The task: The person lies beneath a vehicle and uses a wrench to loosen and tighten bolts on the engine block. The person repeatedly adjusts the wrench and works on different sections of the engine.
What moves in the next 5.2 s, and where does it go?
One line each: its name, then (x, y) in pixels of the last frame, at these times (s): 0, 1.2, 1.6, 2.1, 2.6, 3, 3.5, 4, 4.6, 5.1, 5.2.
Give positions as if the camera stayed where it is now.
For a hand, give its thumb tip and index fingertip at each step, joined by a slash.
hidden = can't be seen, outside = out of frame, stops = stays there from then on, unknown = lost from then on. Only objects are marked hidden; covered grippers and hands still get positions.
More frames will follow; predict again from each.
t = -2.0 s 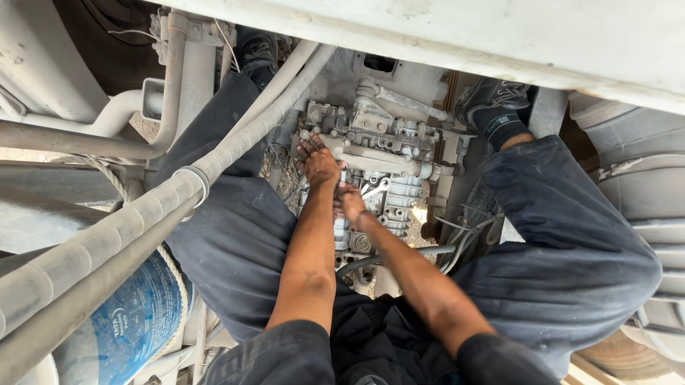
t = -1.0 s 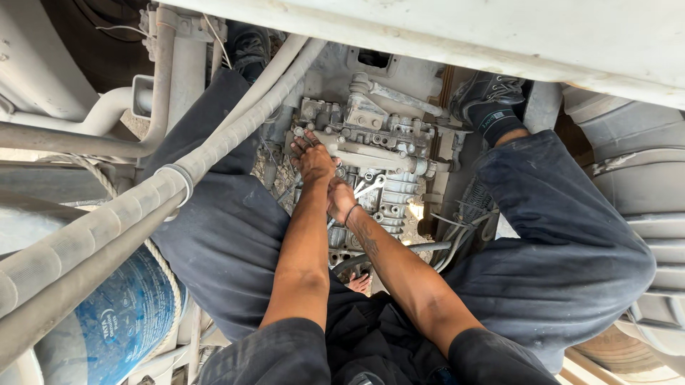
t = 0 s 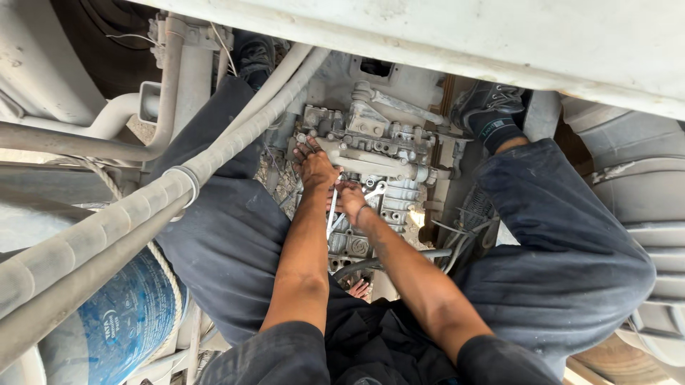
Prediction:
long silver ring wrench: (333, 204) (360, 193) (373, 179) (345, 205) (356, 201) (342, 203) (367, 185) (368, 185) (333, 196) (377, 145) (375, 173)
right hand: (337, 176)/(330, 182) (342, 176)/(337, 173) (348, 175)/(341, 170) (333, 172)/(328, 172) (346, 182)/(339, 176) (335, 181)/(328, 179) (353, 179)/(345, 176) (350, 180)/(342, 173) (328, 181)/(326, 179) (359, 162)/(355, 159) (357, 173)/(350, 170)

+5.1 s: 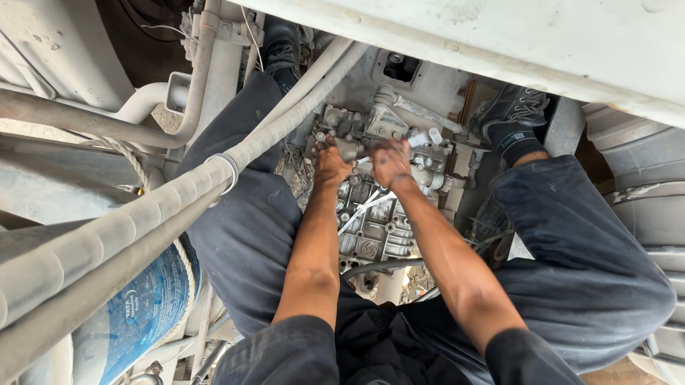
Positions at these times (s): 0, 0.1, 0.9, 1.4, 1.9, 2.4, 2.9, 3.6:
long silver ring wrench: (394, 149) (390, 176) (396, 161) (358, 206) (377, 193) (344, 196) (345, 198) (418, 189)
left hand: (363, 164)/(331, 142) (363, 165)/(326, 135) (361, 165)/(334, 144) (359, 168)/(337, 149) (354, 165)/(336, 146) (361, 170)/(327, 135) (360, 167)/(324, 130) (362, 168)/(343, 141)
right hand: (375, 165)/(371, 161) (372, 175)/(365, 171) (372, 167)/(372, 162) (353, 186)/(348, 177) (375, 176)/(365, 175) (343, 184)/(336, 182) (351, 169)/(341, 173) (403, 171)/(405, 177)

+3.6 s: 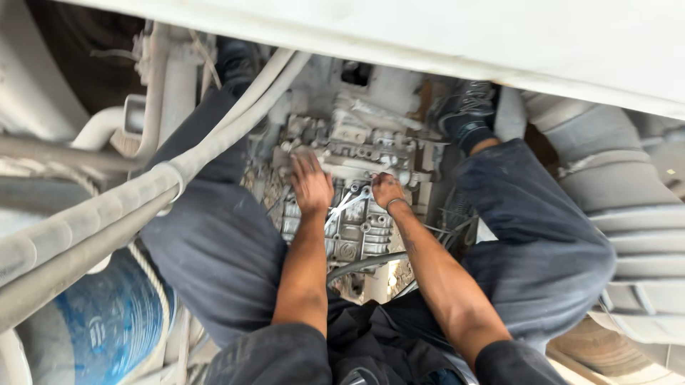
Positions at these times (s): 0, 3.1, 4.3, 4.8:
long silver ring wrench: (387, 186) (378, 197) (443, 195) (442, 196)
right hand: (370, 170)/(374, 176) (358, 166)/(357, 151) (401, 175)/(405, 182) (399, 176)/(406, 184)

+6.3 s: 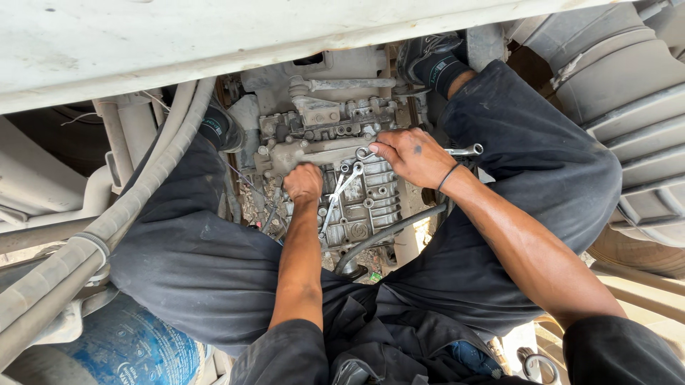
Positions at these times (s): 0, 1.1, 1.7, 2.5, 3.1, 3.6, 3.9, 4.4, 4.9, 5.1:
long silver ring wrench: (422, 152) (422, 150) (391, 134) (400, 126) (400, 128) (414, 120) (446, 128) stops
long steel bolt: hidden hidden (347, 132) (373, 141) (373, 150) (384, 134) (406, 115) stops
left hand: (317, 164)/(309, 173) (313, 166)/(305, 165) (331, 124)/(332, 128) (361, 131)/(358, 134) (369, 131)/(360, 137) (375, 111)/(370, 129) (379, 126)/(385, 130) (389, 139)/(390, 141) stops
right hand: (371, 146)/(382, 150) (371, 143)/(385, 148) (375, 141)/(382, 124) (375, 136)/(375, 132) (373, 143)/(374, 139) (383, 134)/(382, 112) (417, 105)/(411, 84) (419, 104)/(416, 86) (420, 108)/(419, 89) (427, 112)/(425, 93)

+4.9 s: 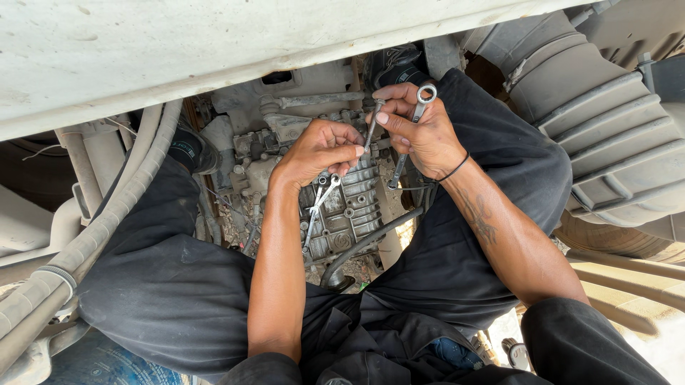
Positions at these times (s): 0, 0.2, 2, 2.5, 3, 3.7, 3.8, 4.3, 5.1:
long silver ring wrench: (411, 134) (412, 133) outside outside (588, 203) (305, 199) (305, 199) (287, 189) (291, 186)
long steel bolt: (372, 125) (373, 124) (631, 384) (631, 384) hidden hidden hidden hidden hidden
right hand: (384, 117)/(382, 99) (391, 120)/(388, 102) outside outside (583, 222)/(571, 226) (292, 189)/(293, 197) (292, 189)/(290, 194) (279, 179)/(273, 187) (276, 184)/(286, 200)

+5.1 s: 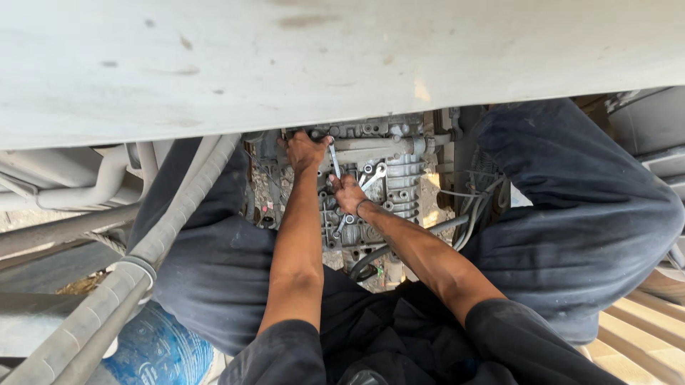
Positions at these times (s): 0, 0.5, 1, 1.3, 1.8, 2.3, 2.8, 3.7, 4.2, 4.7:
long silver ring wrench: (338, 174) (339, 172) (347, 168) (365, 127) (362, 144) (336, 176) (364, 148) (363, 146) (335, 174) (369, 137)
left hand: (336, 136)/(313, 142) (330, 178)/(345, 177) (335, 179)/(352, 170) (383, 121)/(409, 119) (312, 141)/(281, 135) (334, 135)/(282, 126) (336, 135)/(281, 126) (334, 136)/(281, 126) (336, 131)/(293, 132) (337, 131)/(286, 131)
right hand: (324, 171)/(330, 187) (322, 172)/(329, 181) (332, 174)/(344, 182) (359, 136)/(370, 127) (351, 144)/(359, 144) (329, 164)/(324, 174) (349, 141)/(343, 143) (354, 148)/(350, 142) (339, 167)/(329, 163) (358, 137)/(356, 131)

